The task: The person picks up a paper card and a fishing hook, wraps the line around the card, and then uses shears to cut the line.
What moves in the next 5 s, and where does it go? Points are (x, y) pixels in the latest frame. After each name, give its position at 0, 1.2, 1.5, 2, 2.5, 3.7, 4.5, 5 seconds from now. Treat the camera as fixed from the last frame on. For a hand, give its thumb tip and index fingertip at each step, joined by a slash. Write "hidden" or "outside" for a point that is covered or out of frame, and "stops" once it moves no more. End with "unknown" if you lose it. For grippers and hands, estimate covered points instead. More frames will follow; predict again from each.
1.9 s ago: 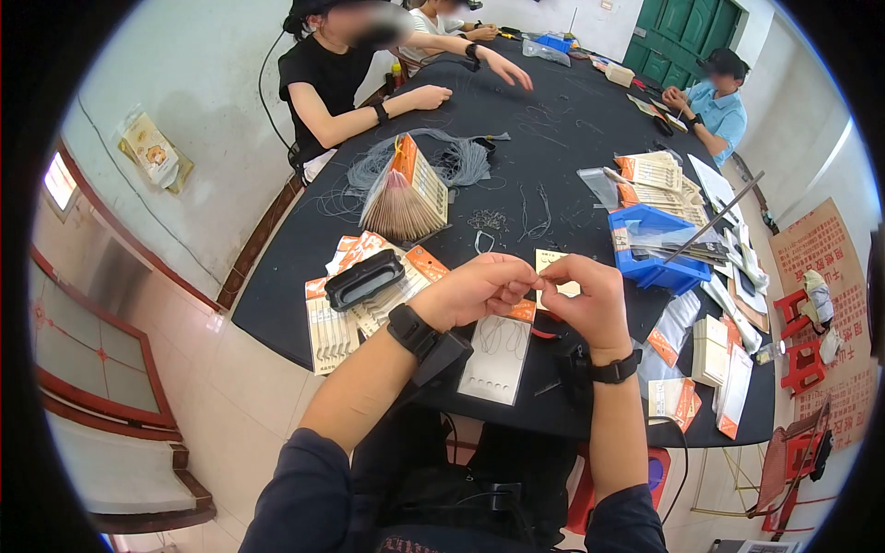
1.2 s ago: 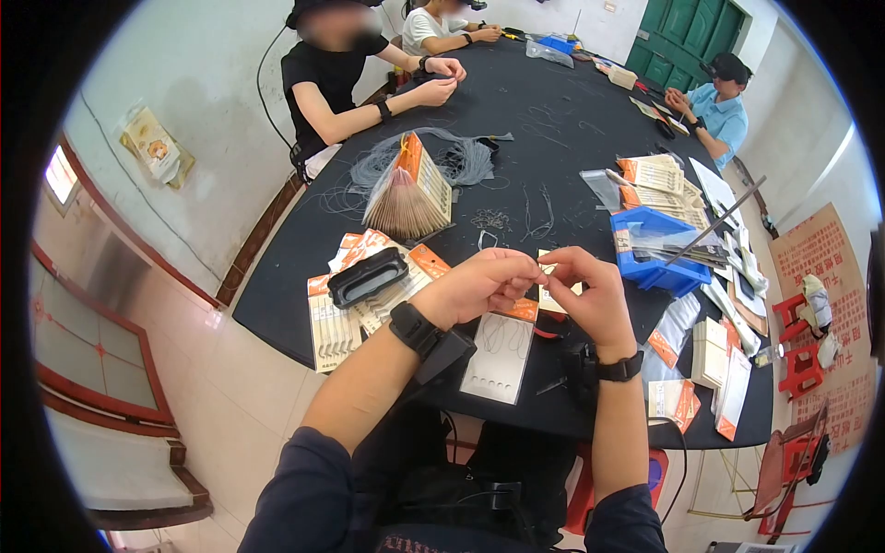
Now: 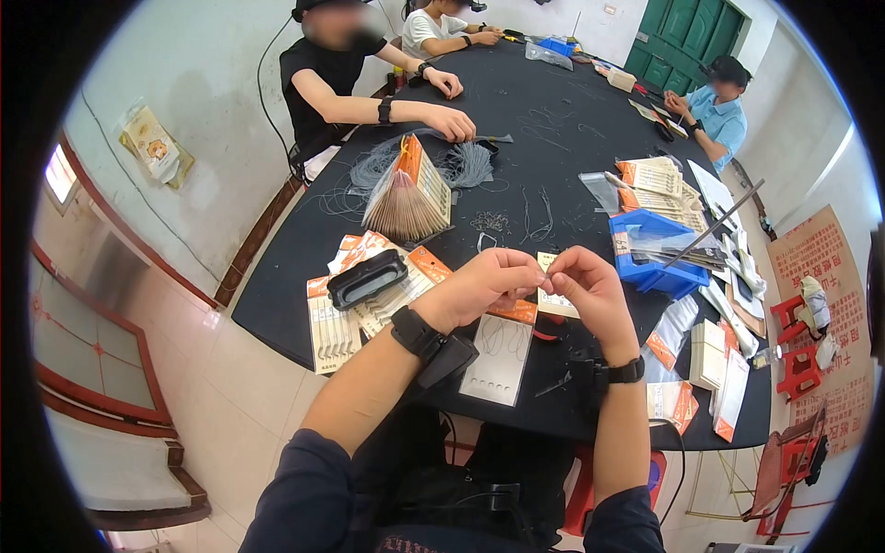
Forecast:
left hand: (543, 277)/(544, 286) (540, 281)/(538, 291) (534, 288)/(536, 294) (532, 291)/(532, 296) (534, 294)/(527, 301) (538, 273)/(542, 282) stops

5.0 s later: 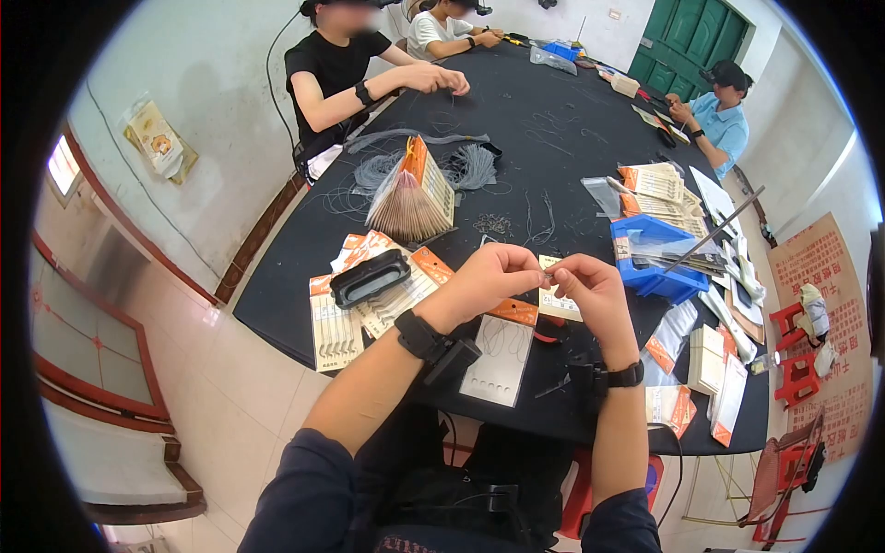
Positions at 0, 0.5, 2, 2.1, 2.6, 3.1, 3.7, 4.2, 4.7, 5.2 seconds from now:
left hand: (541, 278)/(539, 286) (544, 279)/(541, 287) (545, 280)/(549, 287) (544, 278)/(548, 285) (543, 278)/(542, 287) (543, 283)/(539, 293) (545, 278)/(548, 287) (550, 282)/(555, 295) (552, 285)/(558, 302) (546, 290)/(549, 303)

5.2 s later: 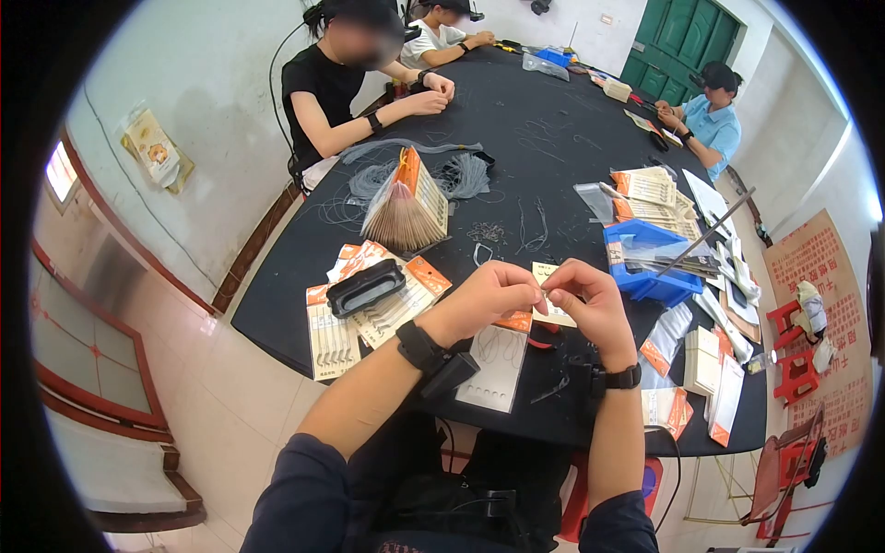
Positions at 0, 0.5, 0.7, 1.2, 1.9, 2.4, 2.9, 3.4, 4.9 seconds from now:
small fishing hook with line: (543, 293) (540, 292) (539, 292) (539, 288) (535, 275) (528, 261) (527, 259) (528, 264) (534, 275)
red-handled shears: (541, 337) (541, 337) (541, 337) (541, 337) (544, 330) (605, 250) (560, 277) (556, 281) (564, 307)
left hand: (539, 297)/(542, 310) (538, 296)/(541, 306) (536, 297)/(537, 307) (533, 290)/(539, 301) (529, 278)/(536, 291) (520, 266)/(528, 274) (517, 264)/(526, 271) (519, 266)/(528, 273) (526, 281)/(531, 292)
right hand: (548, 296)/(549, 288) (544, 296)/(547, 288) (545, 293)/(550, 289) (546, 355)/(555, 338) (552, 332)/(553, 341) (607, 271)/(589, 267) (561, 301)/(562, 304) (556, 304)/(556, 307) (581, 302)/(579, 332)

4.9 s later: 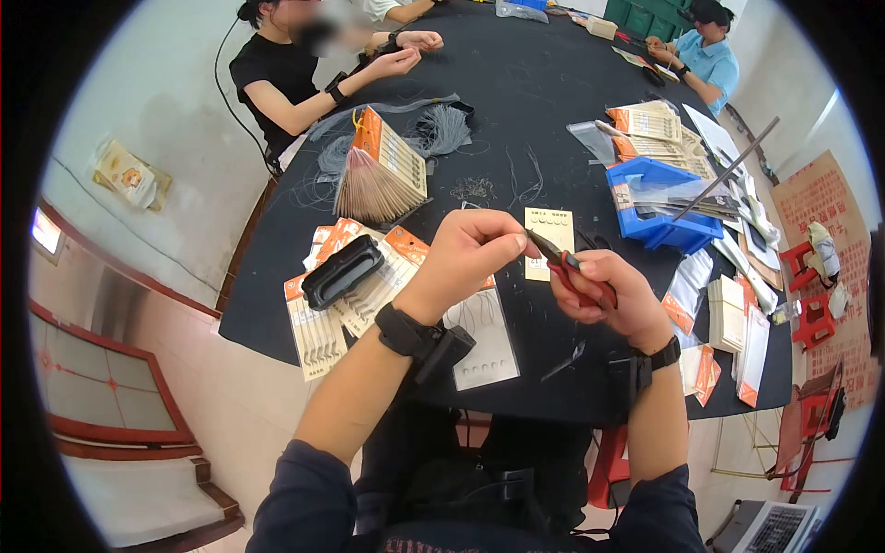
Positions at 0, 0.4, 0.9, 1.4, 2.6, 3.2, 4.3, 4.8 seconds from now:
small fishing hook with line: (527, 234) (527, 239) (528, 242) (528, 237) (551, 268) (550, 272) (522, 230) (524, 233)
red-handled shears: (568, 268) (567, 269) (568, 272) (566, 263) (582, 242) (582, 242) (559, 256) (559, 256)
left hand: (518, 242)/(526, 253) (520, 247)/(530, 256) (524, 249)/(528, 258) (523, 243)/(531, 254) (544, 273)/(545, 287) (544, 276)/(544, 290) (513, 236)/(523, 246) (518, 240)/(526, 251)
right hand: (588, 261)/(589, 297) (591, 261)/(583, 302) (591, 260)/(603, 301) (592, 258)/(600, 301) (561, 275)/(563, 263) (560, 279)/(562, 266) (558, 282)/(560, 284) (557, 283)/(556, 282)

